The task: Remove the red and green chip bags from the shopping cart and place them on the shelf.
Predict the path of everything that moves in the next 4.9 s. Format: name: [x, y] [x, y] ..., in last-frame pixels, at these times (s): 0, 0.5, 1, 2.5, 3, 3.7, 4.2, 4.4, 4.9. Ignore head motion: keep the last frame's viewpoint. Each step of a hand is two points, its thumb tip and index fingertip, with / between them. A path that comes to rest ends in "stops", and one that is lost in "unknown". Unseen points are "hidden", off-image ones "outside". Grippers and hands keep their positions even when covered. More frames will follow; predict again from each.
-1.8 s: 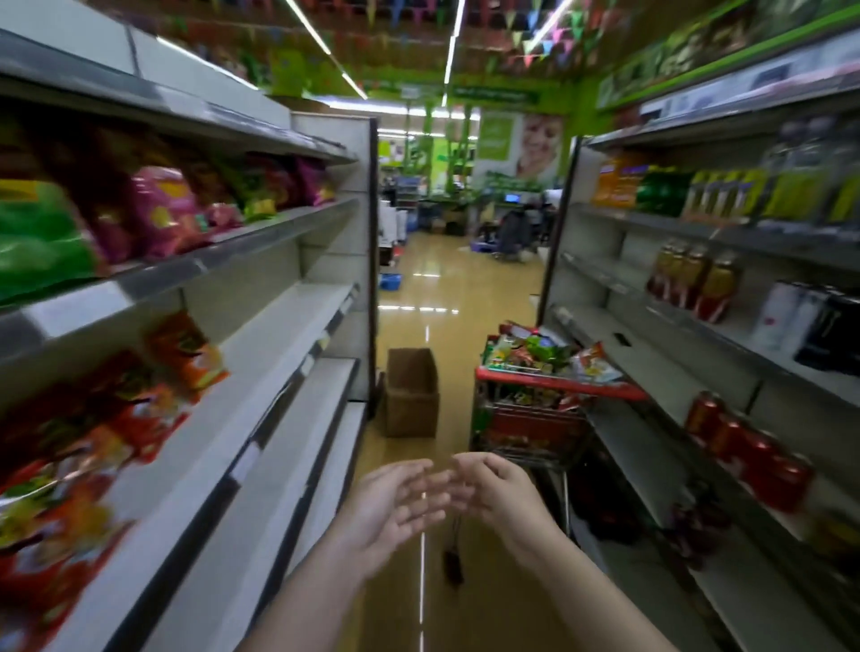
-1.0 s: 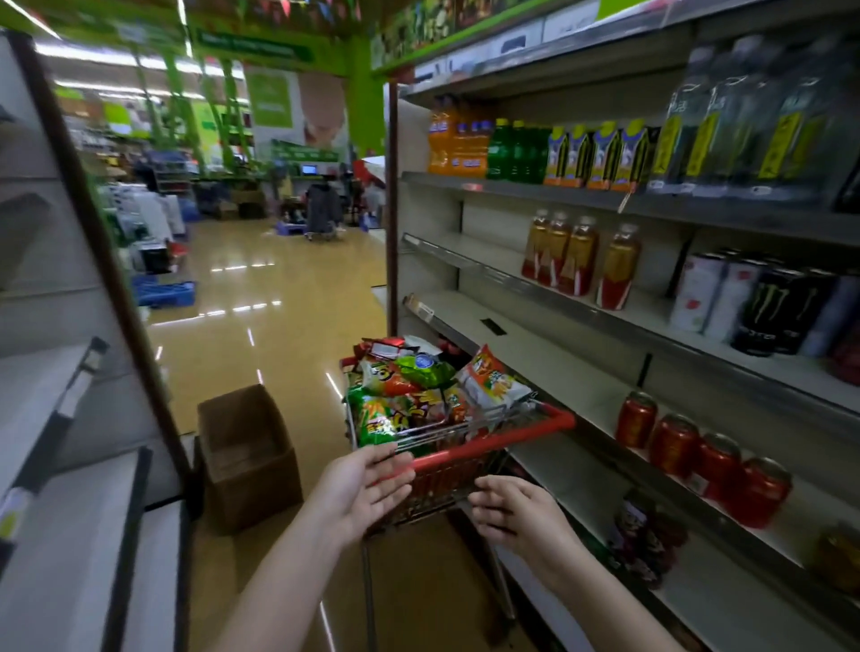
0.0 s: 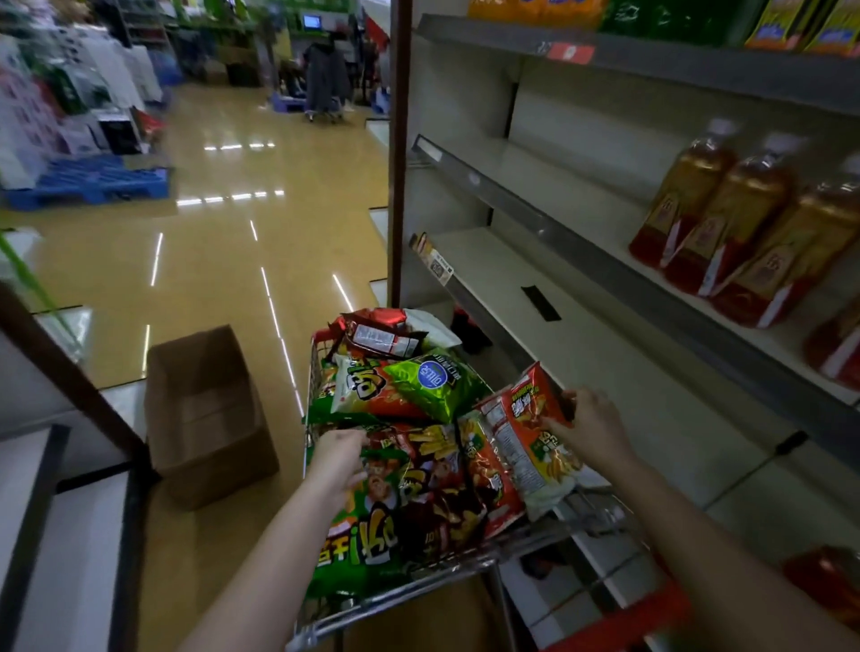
red-orange and white chip bag: [532, 437] [525, 422] [340, 423] outside hidden hidden hidden hidden hidden
dark green potato stick bag: [360, 527] [360, 527] [360, 527] outside hidden hidden hidden hidden outside
left hand: [364, 435]/[367, 433] [468, 431]/[464, 430] [363, 397]/[350, 407] outside unknown
right hand: [539, 421]/[563, 398] [523, 443]/[545, 397] [406, 448]/[391, 425] [136, 639]/[97, 579] unknown

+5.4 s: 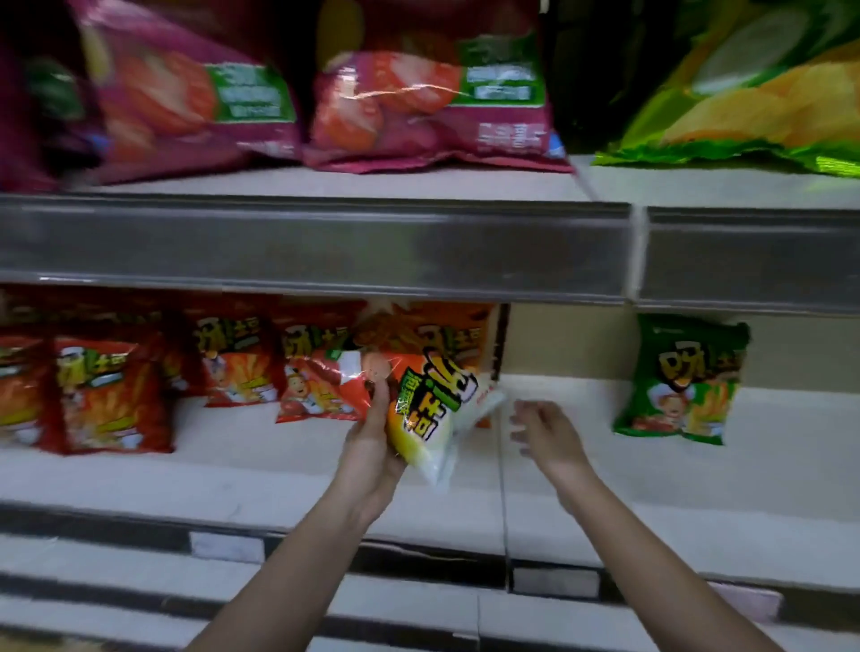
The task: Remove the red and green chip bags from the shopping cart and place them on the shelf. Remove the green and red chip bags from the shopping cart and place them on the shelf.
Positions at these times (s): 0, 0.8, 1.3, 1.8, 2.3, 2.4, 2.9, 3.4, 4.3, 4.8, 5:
red-orange and white chip bag: [417, 403] [17, 489] outside outside outside outside outside outside hidden hidden hidden
left hand: [388, 383]/[411, 385] outside outside outside outside outside outside outside outside unknown
right hand: [517, 404]/[509, 414] [64, 474]/[111, 446] outside outside outside outside outside outside outside unknown

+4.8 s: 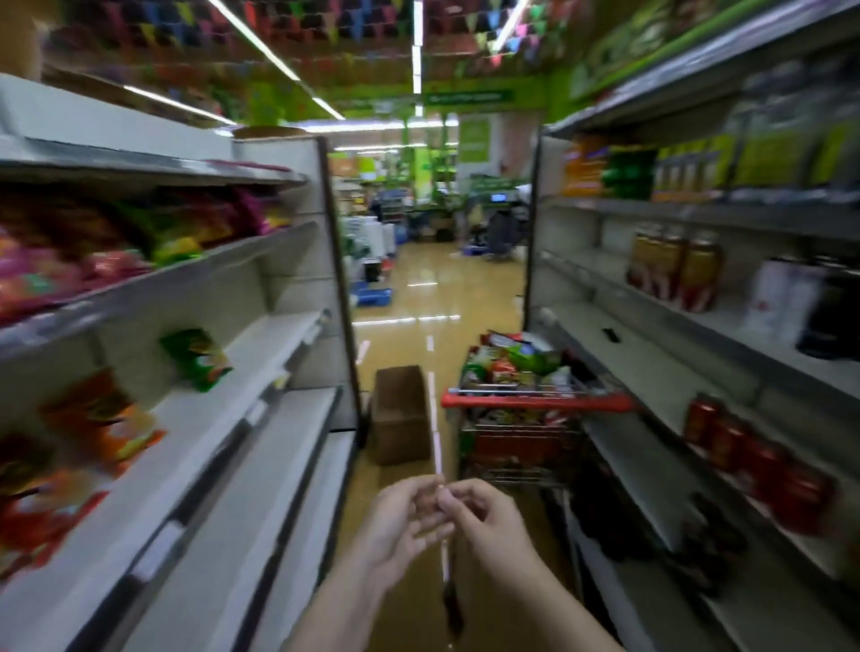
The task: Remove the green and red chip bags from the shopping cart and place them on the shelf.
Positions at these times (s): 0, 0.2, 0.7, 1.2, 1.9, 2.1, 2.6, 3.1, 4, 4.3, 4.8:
shiny lime-green cucumber chip bag: [535, 363] [535, 363] [535, 363] [535, 363] [523, 352] [512, 366] [466, 370] [458, 372] [375, 387] [341, 433] [291, 543]
red-orange and white chip bag: [501, 368] [501, 368] [501, 368] [501, 368] [501, 368] [501, 368] [493, 366] [492, 340] [412, 358] [389, 389] [357, 443]
left hand: [434, 482]/[448, 484] [509, 431]/[519, 430] [503, 346]/[509, 347] [490, 337]/[496, 336] [515, 329]/[491, 331] [515, 344]/[495, 328] [477, 333]/[464, 345] [467, 335]/[456, 347] [384, 362]/[388, 378] [362, 392]/[324, 436] [313, 494]/[266, 550]
right hand: [440, 501]/[434, 502] [510, 436]/[508, 435] [525, 348]/[524, 354] [539, 355]/[542, 361] [537, 298]/[541, 305] [517, 312]/[516, 312] [503, 369]/[503, 346] [491, 331]/[486, 322] [420, 337]/[403, 360] [390, 370]/[385, 387] [375, 423]/[334, 456]

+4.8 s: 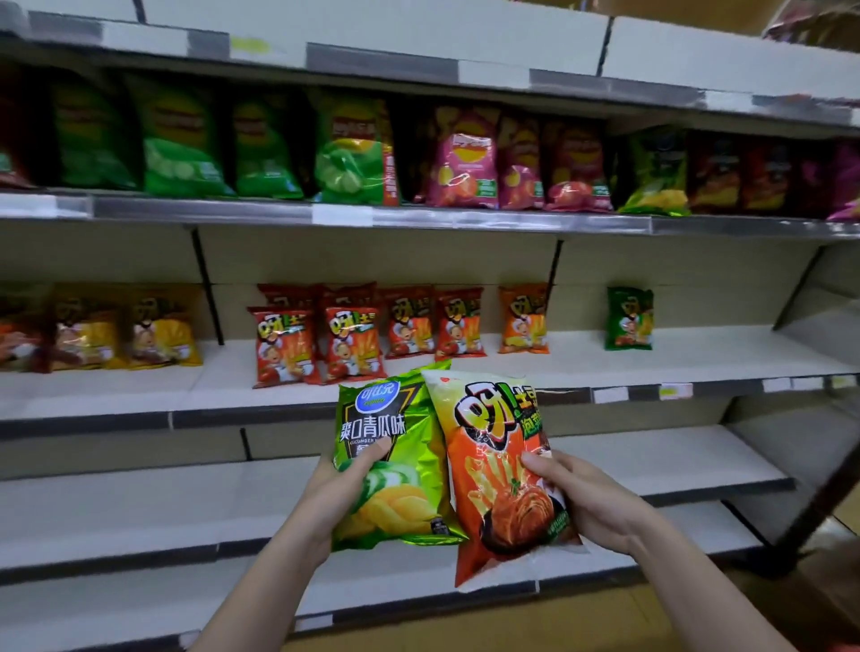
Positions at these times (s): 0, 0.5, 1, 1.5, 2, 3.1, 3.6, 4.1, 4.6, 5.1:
shiny lime-green cucumber chip bag: [392, 460] [187, 450] [24, 406] outside outside [43, 306] [288, 339] [518, 347] [715, 286] [775, 240]
red-orange and white chip bag: [504, 468] [342, 421] [150, 360] [67, 348] outside outside hidden hidden hidden hidden
left hand: [402, 442]/[380, 443] [187, 437]/[154, 463] [20, 399]/outside outside outside [71, 316]/[62, 310] [295, 361]/[326, 362] [516, 365]/[536, 361] [710, 301]/[705, 312] [779, 242]/[760, 248]
right hand: [520, 468]/[505, 461] [342, 418]/[349, 422] [155, 359]/[163, 365] [66, 353]/[87, 360] outside [54, 325]/[85, 325] [316, 370]/[334, 369] [539, 371]/[551, 391] [735, 303]/[748, 333] [795, 254]/[791, 275]

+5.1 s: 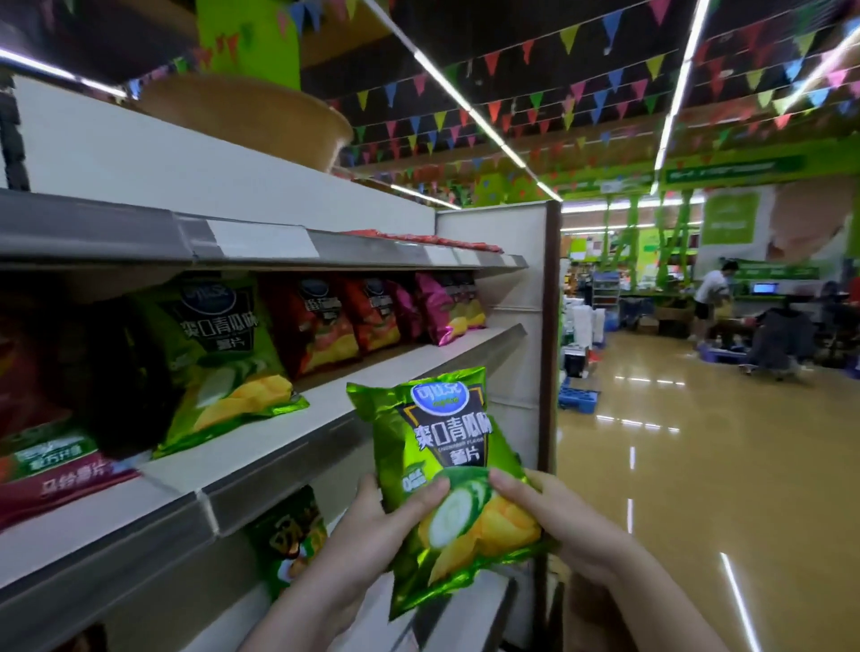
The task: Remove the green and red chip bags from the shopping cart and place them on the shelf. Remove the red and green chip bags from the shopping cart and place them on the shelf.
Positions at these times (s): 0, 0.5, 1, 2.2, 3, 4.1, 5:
shiny lime-green cucumber chip bag: [450, 484] [429, 366] [350, 345] [259, 365] [269, 356] stops
shiny lime-green cucumber chip bag: [222, 360] [222, 360] [231, 355] hidden [180, 355] stops
left hand: [456, 484]/[423, 462] [437, 343]/[418, 350] [295, 357]/[276, 321] [228, 321]/[151, 308] [308, 375]/[322, 367] outside outside
right hand: [475, 477]/[473, 485] [457, 336]/[439, 366] [383, 329]/[354, 339] [310, 357]/[284, 365] [416, 421]/[410, 416] outside outside

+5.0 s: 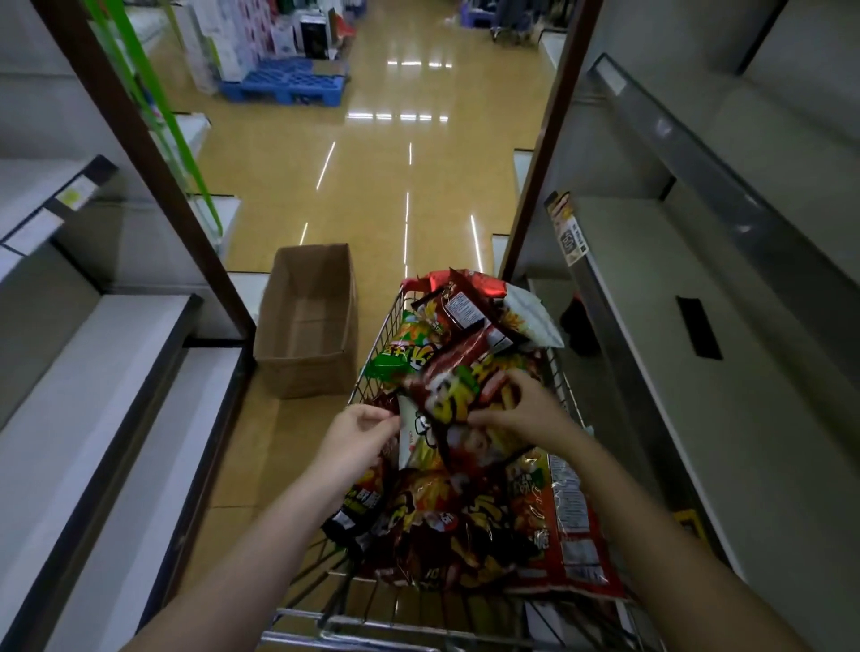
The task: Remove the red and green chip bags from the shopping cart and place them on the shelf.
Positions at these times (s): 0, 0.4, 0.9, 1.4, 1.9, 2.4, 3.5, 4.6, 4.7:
dark red potato stick bag: [464, 397] [395, 369] [349, 376] [382, 372] [308, 385] [137, 479] hidden hidden hidden
dark green potato stick bag: [488, 409] [488, 409] [512, 379] [512, 357] [390, 387] [204, 431] hidden outside outside
left hand: [400, 415]/[397, 416] [402, 391]/[366, 388] [363, 393]/[308, 386] [400, 400]/[343, 374] [360, 390]/[305, 393] [180, 461]/[152, 479] unknown
right hand: [464, 415]/[484, 384] [460, 362]/[458, 362] [502, 414]/[480, 393] [490, 329]/[489, 320] [397, 276]/[404, 322] [194, 380]/[238, 399] unknown

